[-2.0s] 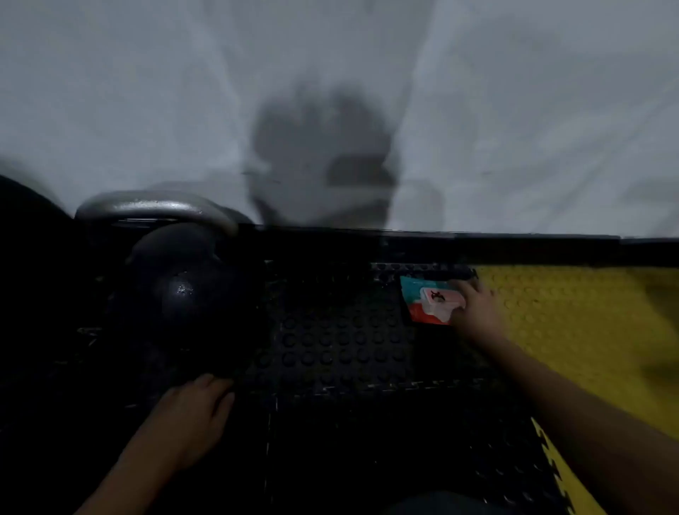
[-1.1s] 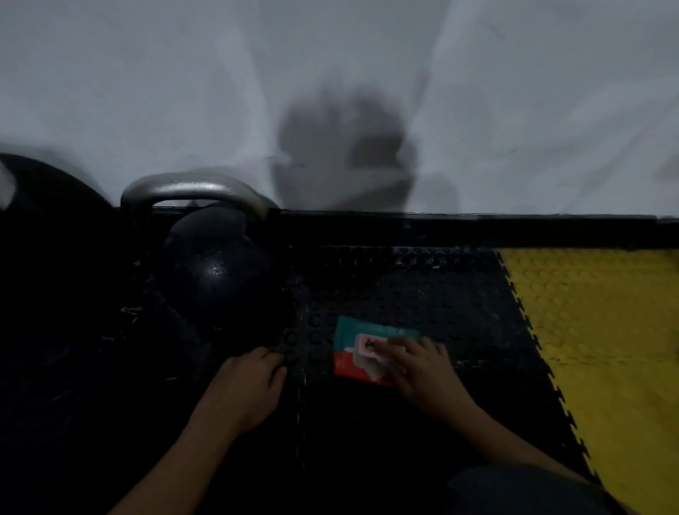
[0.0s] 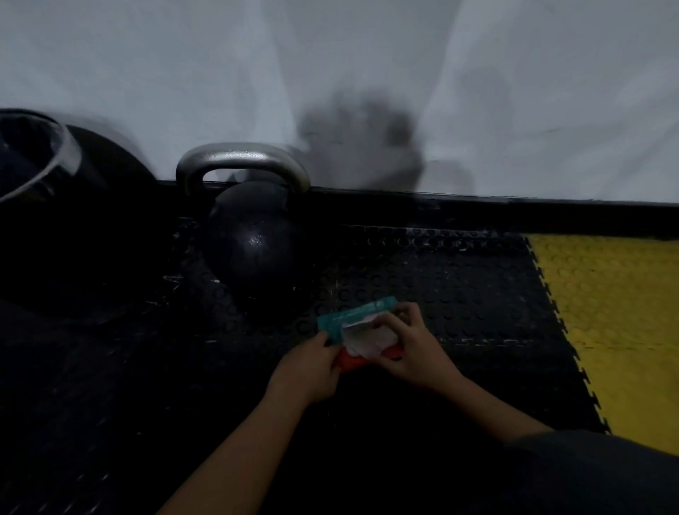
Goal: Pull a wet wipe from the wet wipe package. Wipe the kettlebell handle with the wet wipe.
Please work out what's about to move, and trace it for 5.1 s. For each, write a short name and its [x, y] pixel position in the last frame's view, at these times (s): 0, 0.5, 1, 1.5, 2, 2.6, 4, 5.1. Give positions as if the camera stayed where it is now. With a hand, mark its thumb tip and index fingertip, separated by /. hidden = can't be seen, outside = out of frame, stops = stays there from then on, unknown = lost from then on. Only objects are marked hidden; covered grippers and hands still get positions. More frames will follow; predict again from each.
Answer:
teal and red wet wipe package: [362, 333] [366, 335] [381, 335] [399, 329] [405, 322] [466, 283] [492, 257] [492, 257]
white wet wipe: hidden hidden hidden hidden [401, 342] [464, 297] [330, 242] [236, 197]
left hand: [339, 366]/[340, 351] [342, 366]/[343, 345] [352, 364]/[352, 341] [368, 363]/[372, 330] [363, 351]/[371, 317] [289, 331]/[300, 307] [275, 267]/[284, 252] [228, 195]/[222, 178]
right hand: [371, 354]/[376, 330] [380, 351]/[377, 334] [400, 345]/[395, 340] [423, 340]/[417, 335] [418, 350]/[409, 332] [480, 307]/[472, 293] [332, 229]/[328, 234] [250, 187]/[253, 180]

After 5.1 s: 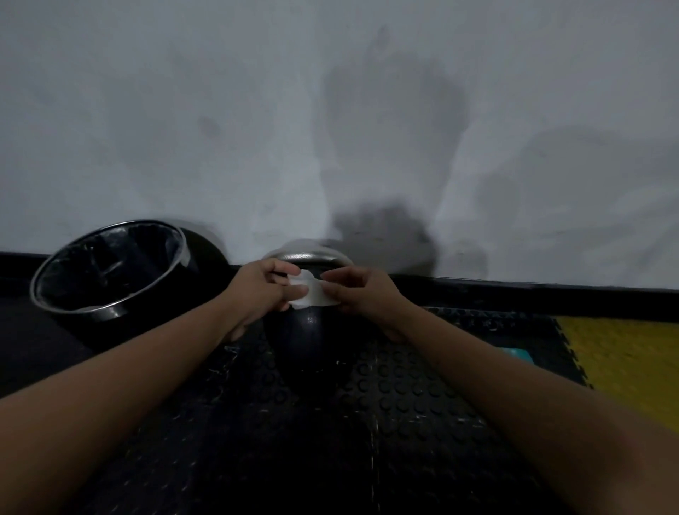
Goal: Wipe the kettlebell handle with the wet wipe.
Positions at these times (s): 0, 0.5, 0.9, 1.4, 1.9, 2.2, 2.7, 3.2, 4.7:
white wet wipe: [310, 291] [308, 290] [307, 284] [310, 291] [315, 284] [324, 280] [321, 263] [323, 264] [327, 249]
left hand: [304, 290]/[299, 276] [303, 262]/[298, 289] [293, 255]/[293, 287] [302, 255]/[300, 285] [311, 251]/[314, 281] [311, 289]/[305, 283] [264, 273]/[269, 265] [266, 270]/[268, 266] [278, 274]/[273, 257]
right hand: [322, 284]/[322, 277] [317, 282]/[319, 271] [327, 267]/[328, 282] [322, 276]/[319, 276] [324, 268]/[318, 276] [335, 261]/[327, 271] [327, 245]/[326, 242] [336, 242]/[336, 239] [344, 247]/[326, 247]

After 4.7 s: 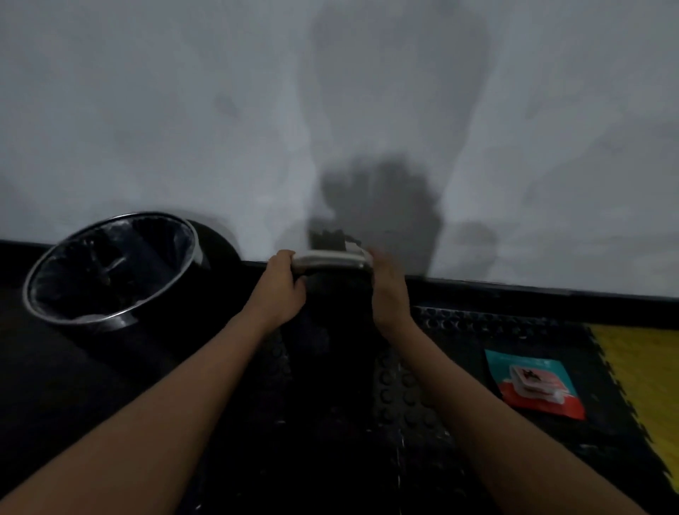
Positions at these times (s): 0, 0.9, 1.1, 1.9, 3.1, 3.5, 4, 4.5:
white wet wipe: [359, 253] [364, 282] [357, 262] [363, 289] [373, 288] [373, 285] [363, 286] [361, 287]
left hand: [302, 278]/[295, 258] [294, 285]/[288, 274] stops
right hand: [379, 252]/[356, 249] [390, 261]/[362, 266] [388, 236]/[354, 250] [390, 271]/[370, 277] [362, 294]/[371, 281] [388, 246]/[365, 264] [392, 244]/[363, 273] [390, 254]/[368, 275]

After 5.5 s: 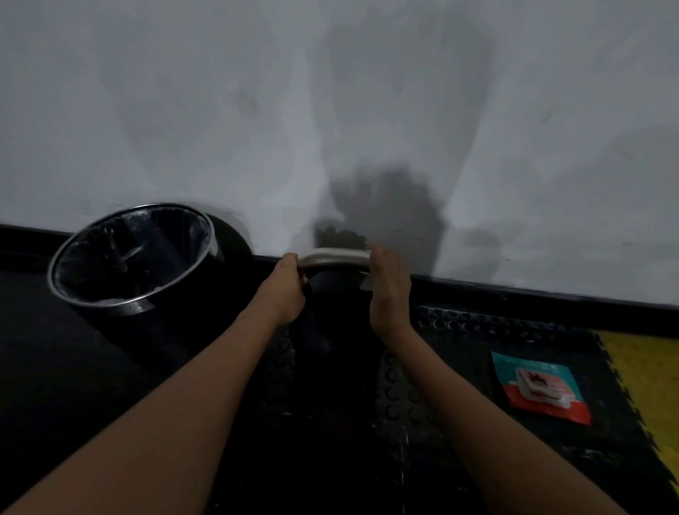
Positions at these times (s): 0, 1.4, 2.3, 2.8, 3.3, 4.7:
white wet wipe: [367, 282] [391, 293] [374, 280] [380, 270] [375, 276] [383, 272]
right hand: [377, 259]/[364, 265] [409, 270]/[391, 274] [373, 285]/[386, 279] [368, 266]/[382, 262] [367, 277]/[379, 271] [364, 276]/[373, 274]

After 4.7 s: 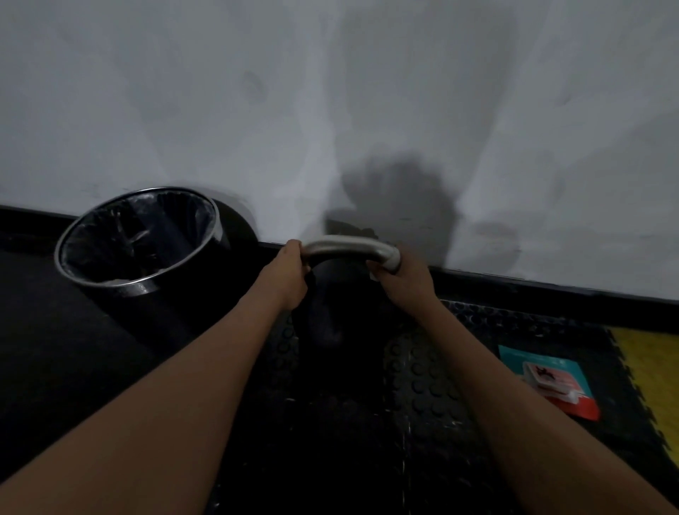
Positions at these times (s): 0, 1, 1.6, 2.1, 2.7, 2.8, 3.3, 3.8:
white wet wipe: [388, 261] [386, 273] [388, 272] [389, 259] [391, 268] [389, 277] [388, 260] [384, 255]

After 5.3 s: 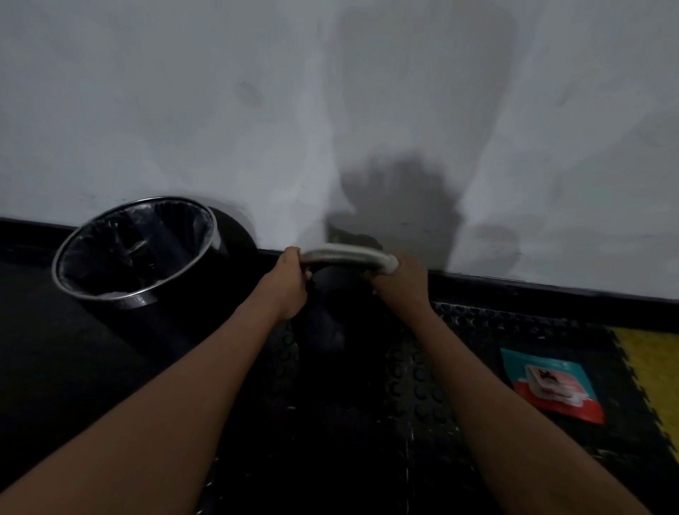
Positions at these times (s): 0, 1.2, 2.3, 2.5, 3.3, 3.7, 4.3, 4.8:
white wet wipe: [388, 264] [391, 265] [395, 269] [399, 274] [388, 264] [388, 286] [406, 264] [408, 263]
right hand: [362, 274]/[370, 275] [372, 279]/[379, 275] [379, 268]/[383, 268] [374, 277]/[378, 278] [374, 273]/[378, 270] [373, 291]/[385, 292] [412, 272]/[386, 274] [429, 247]/[423, 261]

